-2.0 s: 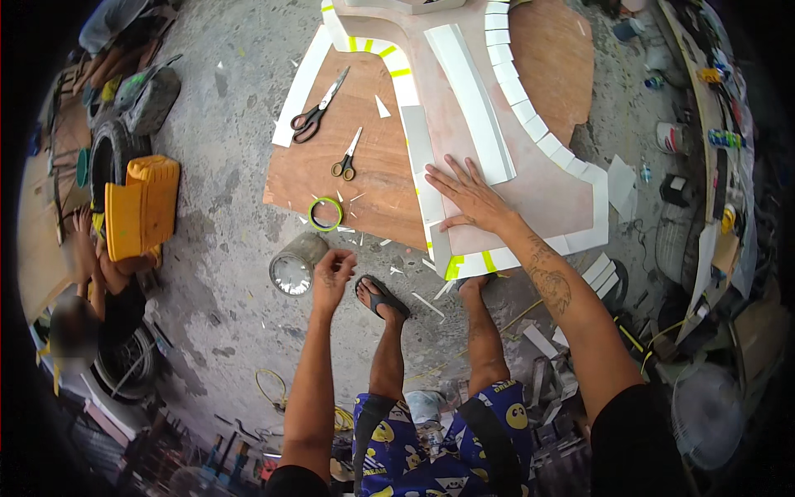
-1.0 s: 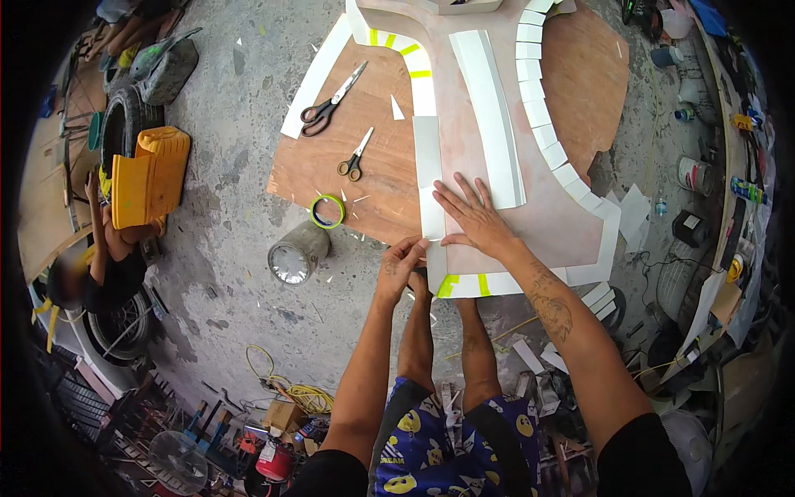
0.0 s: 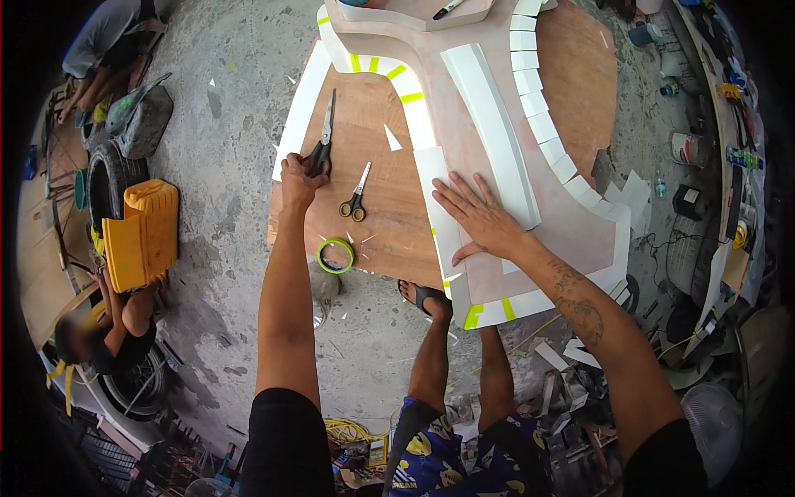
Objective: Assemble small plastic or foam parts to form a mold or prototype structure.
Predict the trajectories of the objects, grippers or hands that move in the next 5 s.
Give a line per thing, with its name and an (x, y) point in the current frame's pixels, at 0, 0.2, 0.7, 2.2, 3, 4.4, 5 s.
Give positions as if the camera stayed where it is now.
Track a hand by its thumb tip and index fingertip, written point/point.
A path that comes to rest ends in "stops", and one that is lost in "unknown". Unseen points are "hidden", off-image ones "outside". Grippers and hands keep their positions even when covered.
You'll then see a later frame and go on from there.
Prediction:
large black-handled scissors: (324, 142) (332, 140) (334, 160) (383, 259) (394, 243) stops
left hand: (323, 170)/(304, 156) (336, 168)/(323, 157) (347, 184)/(331, 181) (359, 284)/(352, 266) (369, 263)/(366, 254) (362, 260)/(361, 251) (354, 258)/(357, 253)

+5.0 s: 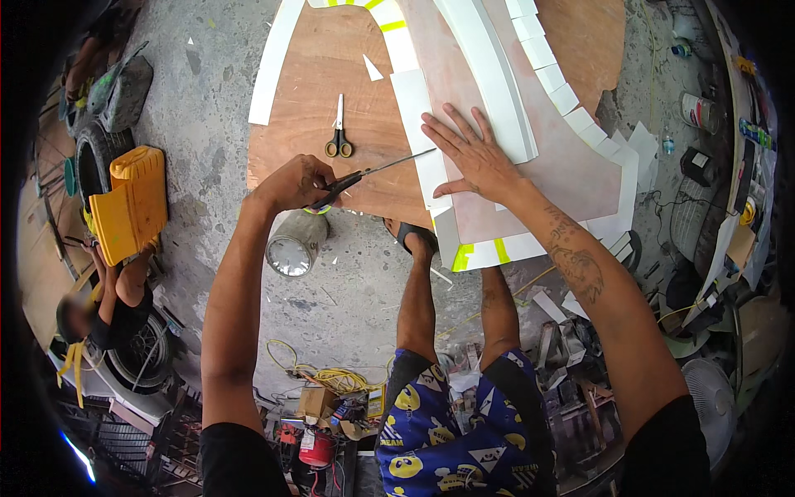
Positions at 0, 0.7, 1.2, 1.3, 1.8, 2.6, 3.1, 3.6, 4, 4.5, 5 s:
large black-handled scissors: (361, 174) (426, 256) (439, 243) (438, 242) (437, 234) (438, 233) (446, 249) (442, 235) stops
left hand: (330, 195)/(334, 191) (448, 278)/(439, 274) (459, 271)/(443, 274) (456, 269)/(440, 273) (453, 263)/(438, 270) (458, 261)/(446, 277) (470, 276)/(453, 284) (459, 264)/(444, 272) stops
right hand: (439, 198)/(426, 124) (456, 209)/(427, 130) stops

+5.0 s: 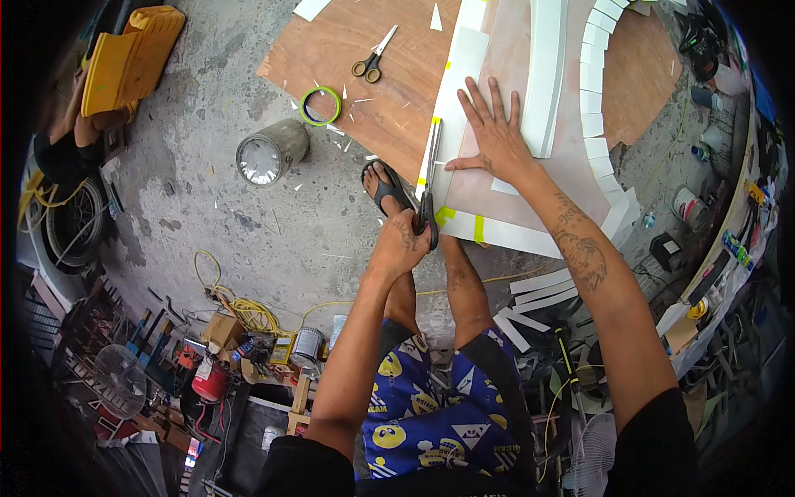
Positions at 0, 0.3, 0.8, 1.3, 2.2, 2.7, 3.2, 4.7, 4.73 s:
large black-handled scissors: (429, 189) (430, 188) (426, 190) (418, 173) (439, 143) (440, 143) (440, 141) (442, 135) (443, 134)
left hand: (429, 226)/(414, 229) (434, 225)/(418, 233) (432, 228)/(416, 233) (429, 206)/(417, 212) (442, 180)/(424, 188) (446, 178)/(427, 187) (448, 177)/(428, 186) (449, 172)/(433, 181) (452, 171)/(434, 181)

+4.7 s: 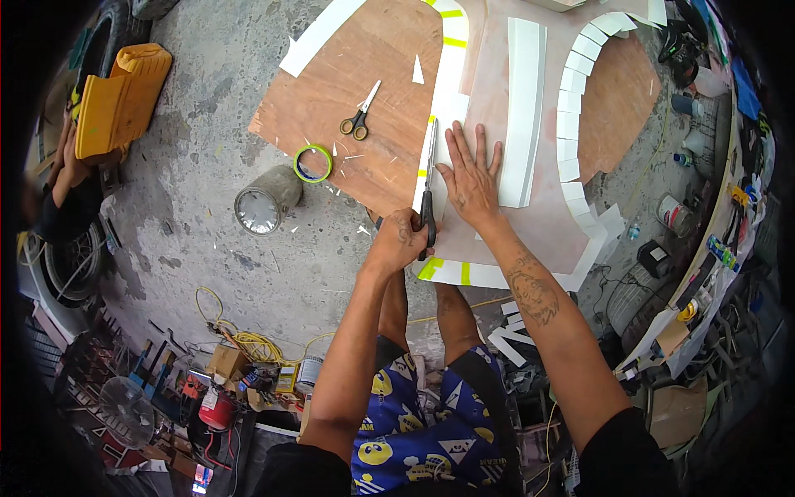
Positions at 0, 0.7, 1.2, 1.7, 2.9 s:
large black-handled scissors: (427, 189) (430, 184) (427, 178) (428, 178) (432, 161)
left hand: (437, 224)/(422, 233) (440, 220)/(425, 227) (436, 214)/(420, 220) (437, 215)/(422, 222) (438, 197)/(423, 204)

